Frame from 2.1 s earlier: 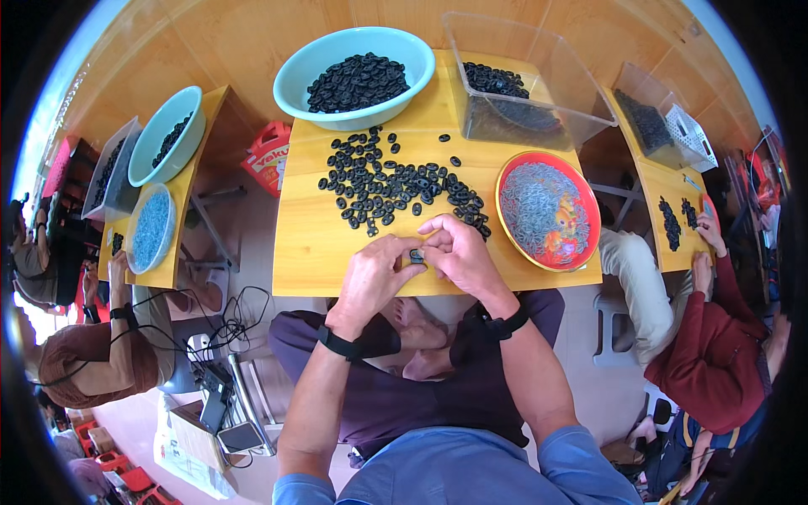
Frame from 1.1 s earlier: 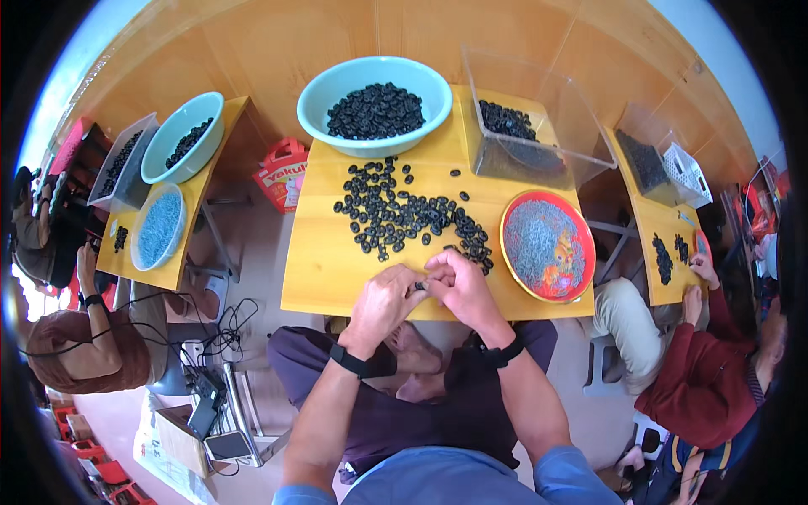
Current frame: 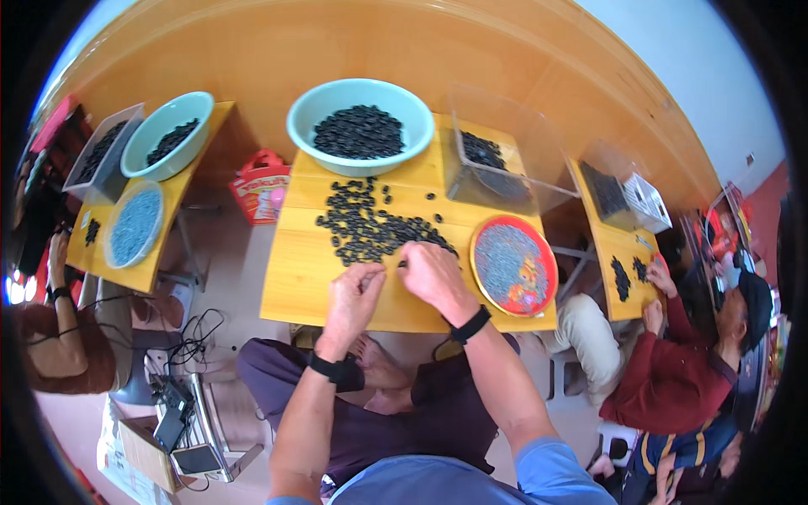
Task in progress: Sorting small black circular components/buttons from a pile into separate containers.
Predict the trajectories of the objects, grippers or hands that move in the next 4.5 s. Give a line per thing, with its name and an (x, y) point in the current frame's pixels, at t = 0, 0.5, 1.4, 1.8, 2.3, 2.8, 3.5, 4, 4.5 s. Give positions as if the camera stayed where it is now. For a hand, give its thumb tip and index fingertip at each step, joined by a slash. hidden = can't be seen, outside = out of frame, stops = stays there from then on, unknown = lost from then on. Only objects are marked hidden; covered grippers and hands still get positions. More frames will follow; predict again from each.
small black plastic insert: (403, 264) (395, 270) (381, 282) (381, 283) (382, 283) (381, 283) (381, 281) hidden hidden
right hand: (407, 264)/(410, 259) (387, 280)/(388, 284) (520, 286)/(515, 286) (512, 304)/(510, 299) (521, 295)/(519, 292) (517, 293)/(516, 292) (513, 296)/(510, 297) (470, 304)/(472, 301) (445, 302)/(446, 300)

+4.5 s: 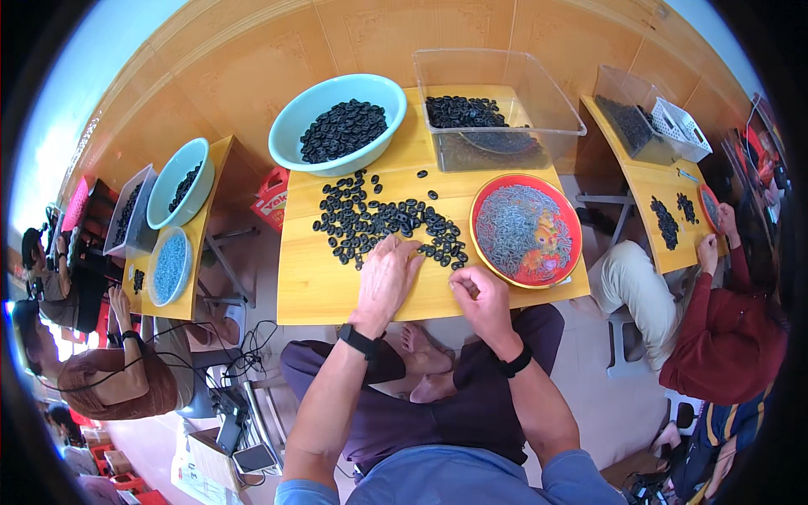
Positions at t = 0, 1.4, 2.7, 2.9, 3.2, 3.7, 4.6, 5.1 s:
small black plastic insert: hidden (413, 285) (419, 285) (417, 285) (418, 283) (419, 286) (381, 271) (384, 271)
black oval plastic piece: (397, 272) (397, 272) (397, 272) (397, 272) (397, 272) (397, 272) (402, 274) (414, 275)
left hand: (418, 258)/(417, 247) (409, 288)/(410, 280) (413, 291)/(415, 283) (413, 290)/(413, 282) (414, 289)/(413, 282) (413, 288)/(417, 282) (381, 275)/(378, 267) (384, 277)/(382, 267)
right hand: (455, 283)/(456, 281) (425, 286)/(427, 278) (430, 288)/(428, 281) (429, 288)/(427, 281) (428, 286)/(428, 284) (433, 286)/(431, 284) (407, 280)/(409, 265) (414, 280)/(417, 273)

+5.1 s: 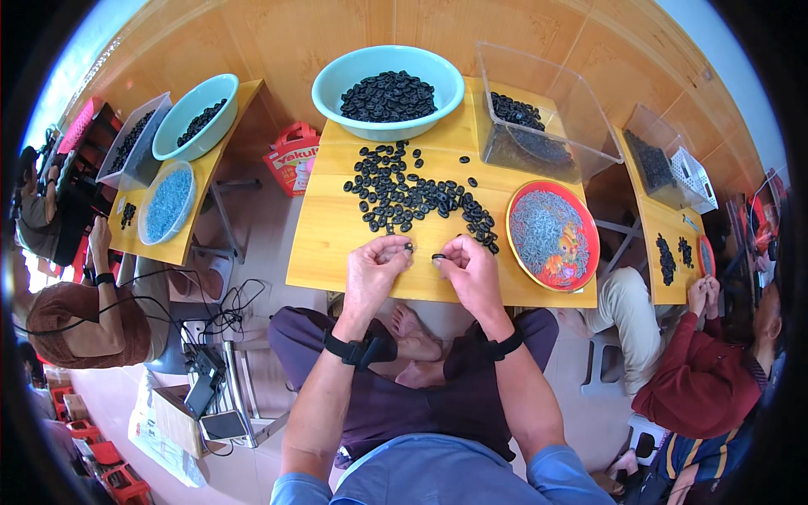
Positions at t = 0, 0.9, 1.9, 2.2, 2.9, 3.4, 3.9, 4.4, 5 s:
small black plastic insert: (409, 246) (408, 248) (425, 256) (426, 257) (427, 258) hidden hidden hidden hidden
black oval plastic piece: (438, 256) (444, 255) (441, 254) (434, 256) (434, 257) (433, 265) (432, 269) (430, 277) hidden
left hand: (408, 253)/(407, 242) (406, 252)/(404, 245) (422, 258)/(421, 253) (425, 259)/(424, 254) (426, 259)/(426, 256) (434, 275)/(431, 257) (436, 280)/(431, 265) (434, 283)/(432, 274) (415, 242)/(414, 229)
right hand: (437, 262)/(442, 254) (447, 258)/(443, 249) (447, 259)/(441, 249) (443, 260)/(436, 252) (442, 259)/(436, 252) (442, 263)/(441, 250) (439, 266)/(441, 249) (437, 274)/(440, 262) (487, 140)/(483, 127)

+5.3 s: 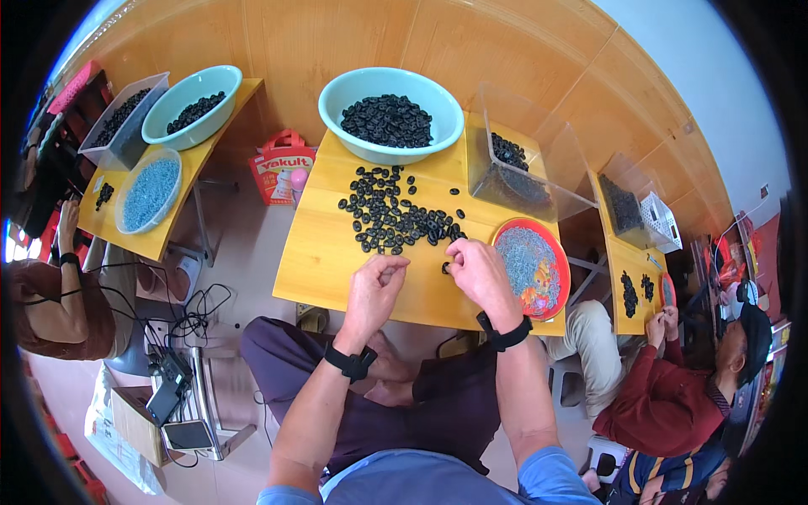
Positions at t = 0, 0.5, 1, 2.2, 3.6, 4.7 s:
black oval plastic piece: (447, 268) (425, 272) stops
left hand: (402, 270)/(404, 264) (416, 279)/(413, 264) (392, 263)/(394, 254) (401, 281)/(403, 274) stops
right hand: (456, 263)/(454, 253) (426, 271)/(427, 266) (421, 275)/(417, 266) (413, 277)/(415, 277) (548, 286)/(547, 286) (544, 295)/(543, 293)

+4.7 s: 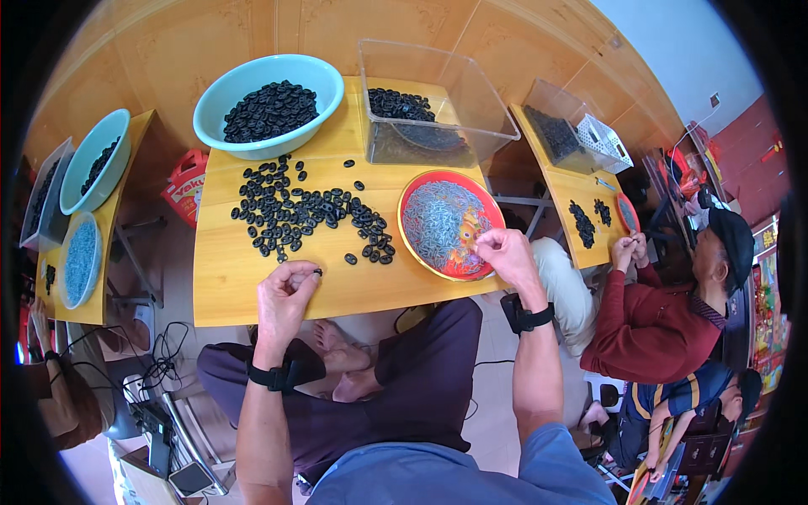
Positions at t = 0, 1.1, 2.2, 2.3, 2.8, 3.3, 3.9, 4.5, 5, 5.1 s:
black oval plastic piece: (351, 259) (351, 259) hidden hidden hidden (353, 259) (347, 257) (334, 257) (330, 259) (326, 261)
right hand: (480, 248)/(480, 246) (479, 242)/(478, 241) (330, 270)/(330, 260) (330, 270)/(331, 262) (355, 262)/(353, 256) (358, 263)/(362, 254) (346, 264)/(346, 254) (337, 262)/(334, 253) (335, 262)/(331, 256) (332, 264)/(328, 258)

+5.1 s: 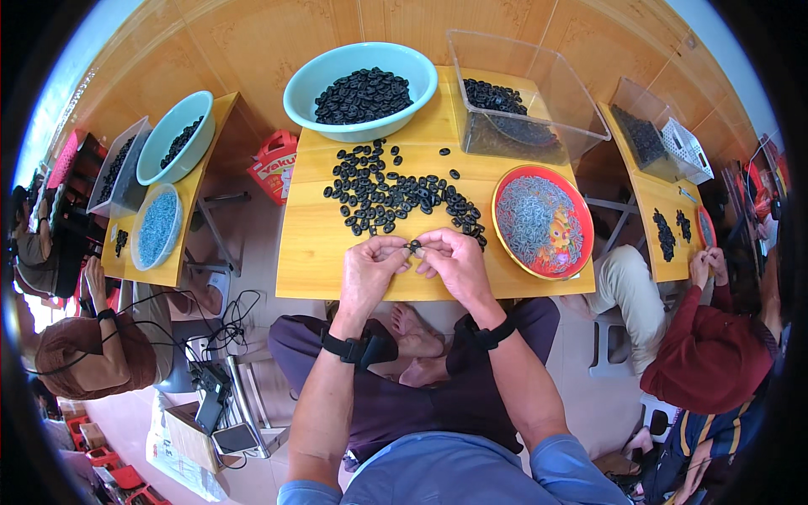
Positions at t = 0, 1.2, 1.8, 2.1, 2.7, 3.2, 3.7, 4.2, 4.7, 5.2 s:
black oval plastic piece: (415, 245) (414, 245) (414, 257) (416, 259) (412, 267) (431, 246) hidden hidden hidden hidden
left hand: (406, 249)/(404, 244) (408, 247)/(406, 245) (420, 265)/(415, 247) (424, 268)/(416, 254) (421, 272)/(413, 260) (425, 266)/(419, 253) (429, 264)/(424, 262) (429, 262)/(423, 260) (428, 263)/(422, 261) (415, 253)/(411, 241)
right hand: (422, 249)/(418, 242) (422, 248)/(420, 253) (421, 250)/(422, 259) (419, 253)/(425, 262) (423, 265)/(425, 266) (435, 241)/(443, 244) (410, 178)/(406, 175) (416, 198)/(412, 198) (412, 204)/(412, 203) (420, 239)/(417, 235)

